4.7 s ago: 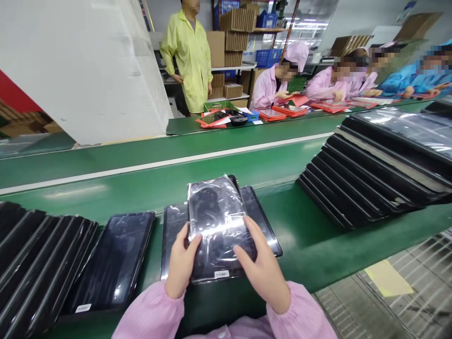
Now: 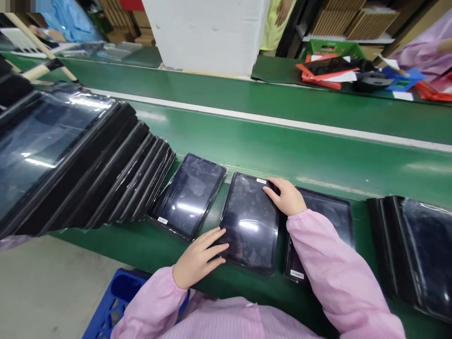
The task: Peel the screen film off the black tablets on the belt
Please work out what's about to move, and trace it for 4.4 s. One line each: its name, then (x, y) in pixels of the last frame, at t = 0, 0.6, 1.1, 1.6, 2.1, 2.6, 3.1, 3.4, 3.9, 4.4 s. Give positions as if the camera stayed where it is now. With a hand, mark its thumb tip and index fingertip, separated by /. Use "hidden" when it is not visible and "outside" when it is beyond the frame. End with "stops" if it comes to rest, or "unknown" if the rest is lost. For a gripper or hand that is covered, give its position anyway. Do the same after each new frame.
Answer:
clear screen film: (251, 222) (243, 214) (223, 214) (223, 216) (203, 213) (220, 221) (254, 221) (259, 231) (293, 245) (299, 248)
left hand: (221, 255)/(226, 245) (213, 240)/(213, 241) (200, 246)/(200, 250) (212, 256)/(207, 265) (209, 256)/(210, 271) (215, 264)/(219, 267) (223, 256)/(214, 230) (224, 256)/(216, 232) (234, 265)/(216, 231) (234, 267)/(216, 231)
right hand: (264, 187)/(264, 180) (288, 210)/(279, 198) (291, 265)/(275, 265) (293, 273)/(273, 263) (293, 259)/(274, 252) (280, 228)/(273, 210) (269, 195)/(267, 194) (283, 206)/(283, 207) (294, 208)/(303, 213) (301, 206)/(309, 216)

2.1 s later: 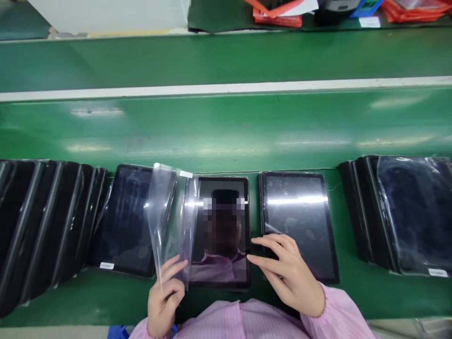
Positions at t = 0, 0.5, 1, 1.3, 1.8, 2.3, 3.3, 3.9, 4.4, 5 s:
clear screen film: (172, 224) (194, 225) (221, 227) (225, 242) (265, 249) (273, 248) (215, 237) stops
left hand: (177, 284)/(181, 299) (186, 287)/(193, 288) (195, 275)/(177, 251) (196, 275)/(182, 250) (208, 283)/(181, 249) (210, 282)/(182, 249) (184, 273)/(183, 251) (206, 273)/(206, 256) (282, 284)/(286, 279) (285, 279)/(278, 272)
right hand: (269, 260)/(247, 259) (247, 234)/(236, 213) (229, 195)/(229, 191) (245, 208)/(246, 208) (260, 205)/(273, 205) (269, 199)/(281, 205) (245, 214)/(265, 183) (275, 279)/(256, 275) (368, 277)/(355, 257) (353, 280)/(339, 270)

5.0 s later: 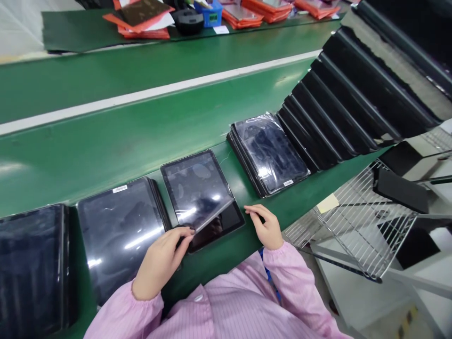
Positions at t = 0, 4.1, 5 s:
clear screen film: (200, 193) (198, 205) (212, 198)
left hand: (191, 238)/(191, 236) (182, 236)/(170, 215) (188, 235)/(178, 212)
right hand: (251, 211)/(241, 209) (215, 211)/(218, 189) (212, 176)/(212, 174)

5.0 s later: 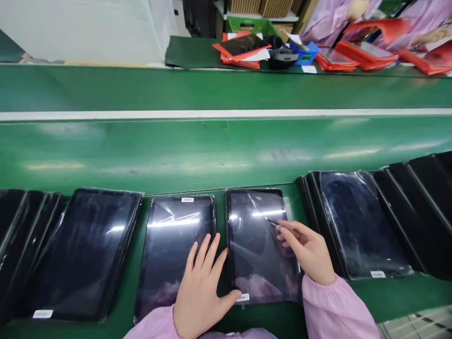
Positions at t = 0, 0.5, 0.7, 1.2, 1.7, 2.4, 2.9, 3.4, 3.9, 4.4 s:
black tablet with white label: (262, 245) (262, 245) (262, 245) (262, 245) (262, 245) (262, 245) (262, 245) (262, 245) (264, 251) (271, 253)
clear screen film: (264, 247) (295, 272) (292, 276) (303, 277) (296, 284) (257, 261) (263, 255) (253, 245) (264, 251) (271, 253)
left hand: (231, 282)/(229, 250) (241, 283)/(228, 250) (240, 282)/(228, 249) (237, 282)/(228, 250) (226, 275)/(228, 249) (225, 277)/(226, 254) (226, 275)/(224, 254) (226, 276)/(221, 257) (236, 275)/(232, 255) (250, 295)/(247, 258)
right hand: (279, 228)/(275, 222) (297, 244)/(303, 254) (308, 250)/(315, 262) (315, 255)/(323, 269) (323, 273)/(327, 294) (290, 263)/(280, 241) (290, 254)/(292, 217) (298, 229)/(296, 210) (291, 254)/(289, 238) (297, 255)/(296, 237)

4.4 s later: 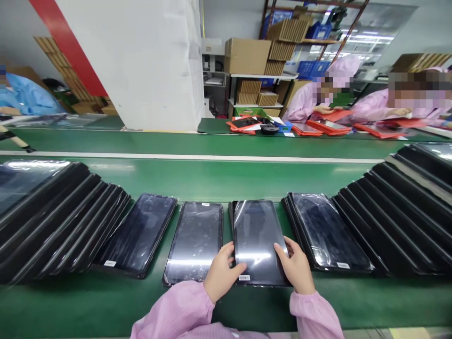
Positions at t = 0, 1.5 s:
black tablet with white label: (259, 242) (199, 239)
clear screen film: (259, 242) (200, 239)
left hand: (243, 265)/(243, 245) (185, 243)/(187, 238)
right hand: (276, 242)/(280, 237) (217, 243)/(221, 230)

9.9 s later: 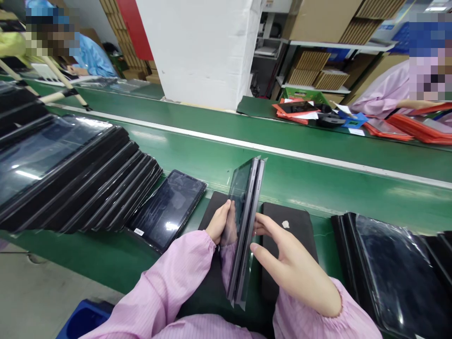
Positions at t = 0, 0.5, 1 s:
black tablet with white label: (239, 231) (239, 237) (242, 246)
black tablet with white label: (249, 234) (249, 240) (252, 250)
right hand: (253, 242)/(243, 214) (258, 243)/(250, 209) (262, 228)/(271, 187)

